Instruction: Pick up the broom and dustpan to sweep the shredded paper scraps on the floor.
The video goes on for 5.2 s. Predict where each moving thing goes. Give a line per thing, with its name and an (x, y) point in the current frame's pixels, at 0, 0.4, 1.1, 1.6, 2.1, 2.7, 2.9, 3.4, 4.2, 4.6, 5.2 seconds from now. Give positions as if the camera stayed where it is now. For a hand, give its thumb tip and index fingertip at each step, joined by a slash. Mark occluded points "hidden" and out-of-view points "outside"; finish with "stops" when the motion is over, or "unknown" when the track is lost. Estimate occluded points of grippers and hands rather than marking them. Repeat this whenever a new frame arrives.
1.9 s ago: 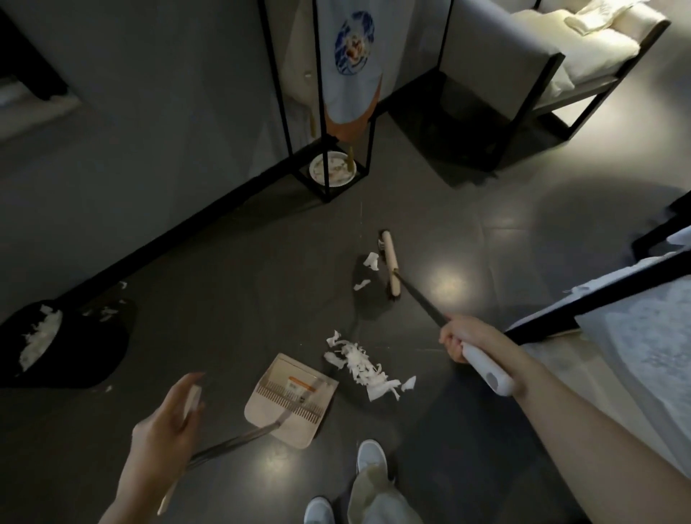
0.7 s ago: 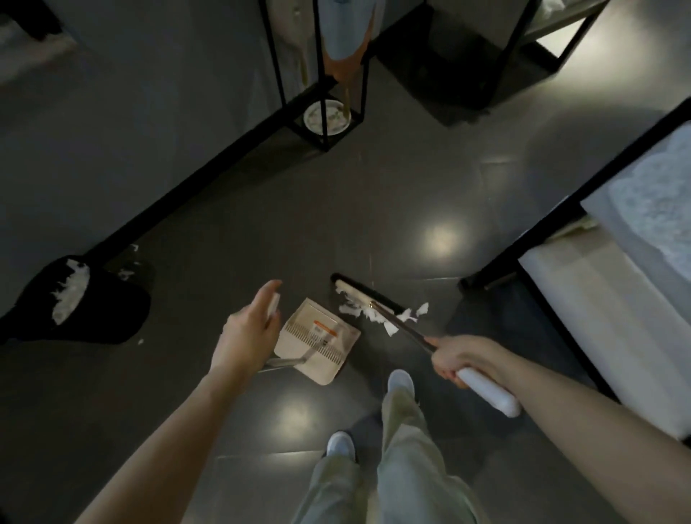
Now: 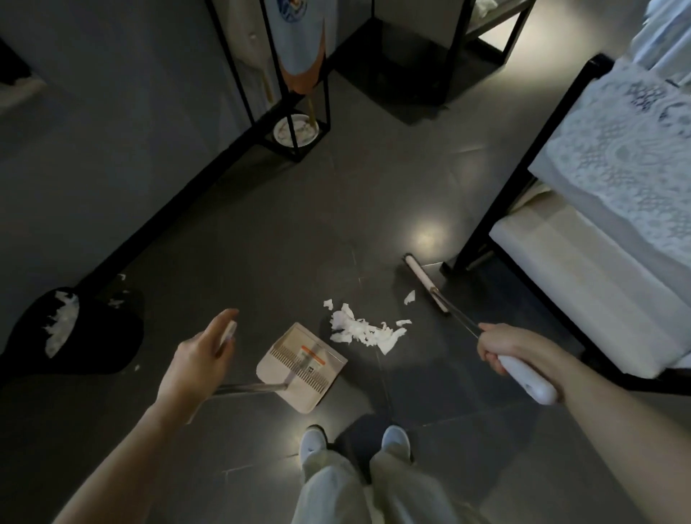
long-handled broom with white grip: (459, 314) (370, 330) (318, 321) (273, 348) (320, 364) outside outside outside outside outside outside
beige long-handled dustpan: (301, 368) (274, 338) (240, 337) (220, 346) (241, 385) outside outside outside hidden hidden hidden
pile of shredded white paper: (365, 331) (326, 316) (242, 320) (224, 334) (240, 378) outside outside hidden hidden hidden hidden
left hand: (232, 337)/(235, 309) (229, 286)/(234, 262) (208, 289)/(214, 268) (186, 289)/(189, 269) (192, 357)/(190, 334) outside outside unknown
right hand: (490, 359)/(471, 340) (380, 374)/(370, 358) (353, 361)/(346, 329) (292, 380)/(291, 364) (372, 394)/(351, 358) outside/(475, 519) outside outside outside outside outside

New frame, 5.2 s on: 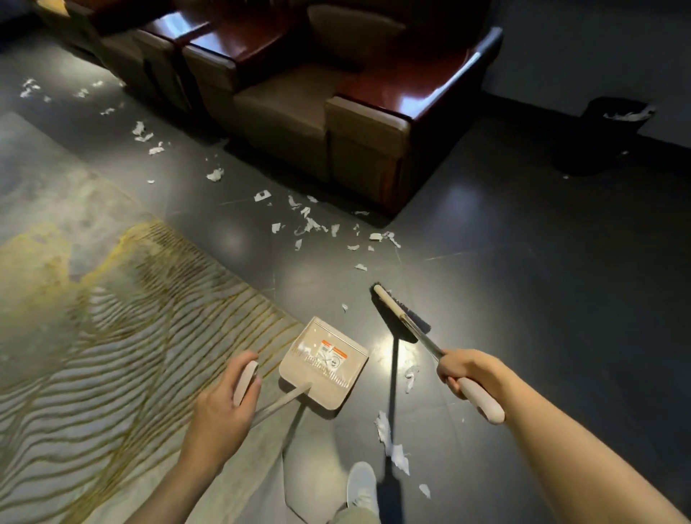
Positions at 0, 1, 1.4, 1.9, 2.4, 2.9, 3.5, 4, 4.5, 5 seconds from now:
long-handled broom with white grip: (421, 337) outside outside outside outside outside outside outside hidden hidden
beige long-handled dustpan: (323, 364) outside outside outside outside outside outside hidden hidden hidden
pile of shredded white paper: (324, 357) outside outside outside outside outside outside hidden hidden hidden
long twisted white paper scrap: (391, 443) (391, 443) (392, 513) outside outside outside outside outside outside outside
left hand: (259, 380)/(261, 358) outside outside outside outside outside outside unknown
right hand: (448, 378)/(437, 362) outside outside unknown

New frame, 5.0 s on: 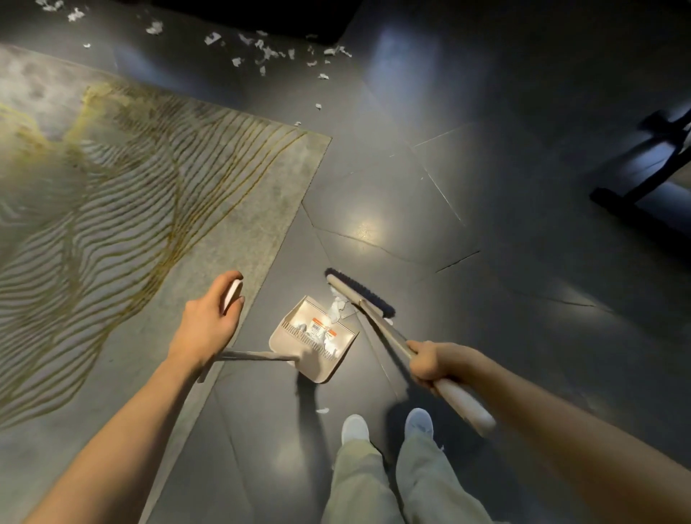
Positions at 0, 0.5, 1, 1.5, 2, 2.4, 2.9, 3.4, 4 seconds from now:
long-handled broom with white grip: (389, 330) (434, 352) (460, 370) (429, 414) outside outside outside outside outside
beige long-handled dustpan: (313, 340) (327, 354) (338, 382) (285, 448) outside outside outside hidden hidden
pile of shredded white paper: (314, 333) (330, 341) (345, 369) (286, 433) outside outside outside hidden hidden
left hand: (241, 297)/(242, 276) (268, 308)/(271, 288) (271, 335)/(280, 309) (199, 432)/(205, 399) outside outside outside unknown
right hand: (422, 379)/(405, 356) (498, 408)/(458, 363) (495, 428)/(473, 398) (453, 473)/(442, 432) outside outside outside outside outside

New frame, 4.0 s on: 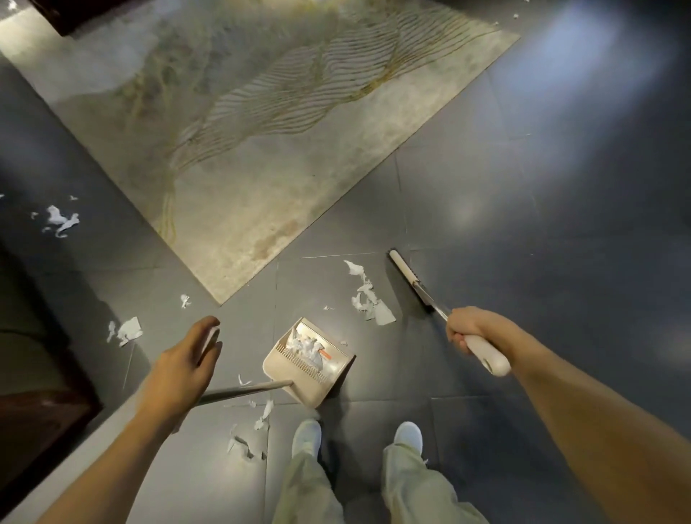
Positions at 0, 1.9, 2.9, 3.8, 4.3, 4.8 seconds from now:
long-handled broom with white grip: (435, 306) (233, 348) (293, 427) outside outside outside
beige long-handled dustpan: (308, 363) (189, 362) (193, 449) outside outside outside
pile of shredded white paper: (308, 349) (186, 348) (200, 435) outside outside outside
thin white paper shreds: (250, 434) (250, 434) (250, 434) (250, 434) (250, 434) (209, 481)
left hand: (221, 345)/(218, 322) (136, 319)/(134, 301) (176, 375)/(183, 350) outside outside outside
right hand: (457, 338)/(449, 338) (262, 375)/(269, 364) (299, 482)/(300, 478) outside outside outside

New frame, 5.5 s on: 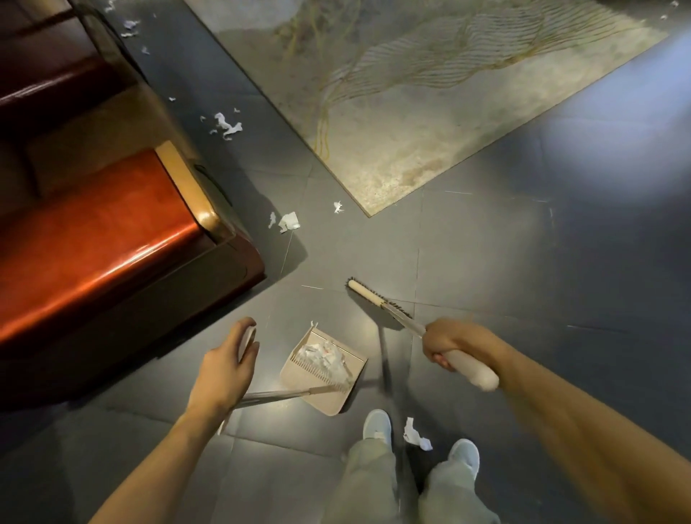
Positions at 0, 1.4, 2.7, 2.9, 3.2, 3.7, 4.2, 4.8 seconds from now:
long-handled broom with white grip: (405, 319) outside (256, 522) (274, 448) (288, 379) (221, 436) (268, 326) (345, 167)
beige long-handled dustpan: (323, 371) outside (161, 511) (168, 473) (165, 445) (152, 430) (189, 336) (275, 199)
pile of shredded white paper: (324, 361) (276, 519) (170, 497) (173, 460) (169, 433) (159, 414) (192, 327) (275, 193)
left hand: (258, 341)/(255, 320) (194, 497)/(198, 464) (143, 455)/(160, 426) (132, 422)/(144, 394) (107, 409)/(115, 381) (122, 375)/(126, 354) (151, 300)/(150, 284) (227, 177)/(222, 164)
right hand: (435, 361)/(428, 360) outside outside outside/(286, 499) (295, 439)/(295, 433) (242, 486)/(252, 459) (298, 382)/(288, 353) (369, 193)/(366, 194)

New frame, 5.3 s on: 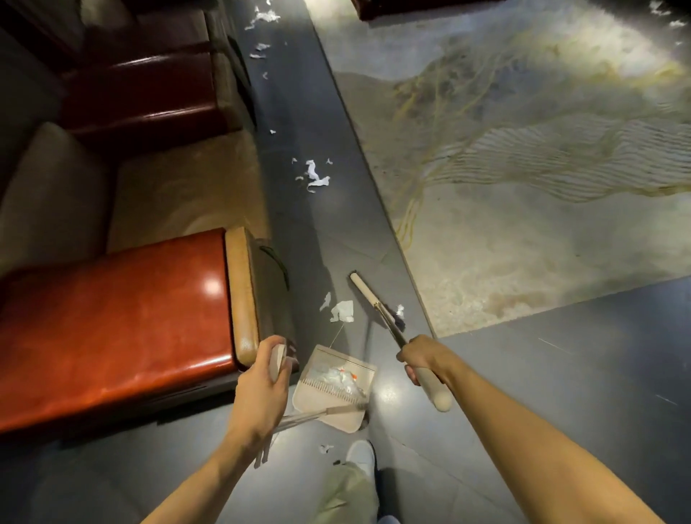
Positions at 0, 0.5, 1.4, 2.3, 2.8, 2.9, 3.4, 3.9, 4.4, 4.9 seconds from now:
long-handled broom with white grip: (392, 327) (389, 387) outside outside outside (477, 521) (454, 331) (429, 346) (604, 395) outside
beige long-handled dustpan: (334, 389) (328, 443) outside outside outside outside (378, 365) (384, 324) (535, 348) outside
pile of shredded white paper: (336, 381) (329, 432) outside outside outside (371, 522) (383, 354) (390, 317) (542, 343) outside
squarish white paper scrap: (342, 311) (345, 340) (314, 471) (299, 492) hidden hidden hidden hidden hidden hidden
left hand: (289, 357)/(292, 344) (262, 420)/(262, 399) outside outside outside/(270, 504) (287, 488)/(291, 458) (343, 309)/(346, 291) (361, 274)/(370, 262) (504, 295)/(523, 286) outside
right hand: (408, 359)/(405, 363) (417, 438)/(414, 418) outside outside outside outside (480, 385)/(464, 368) (470, 402)/(449, 380) (641, 499)/(611, 434) outside

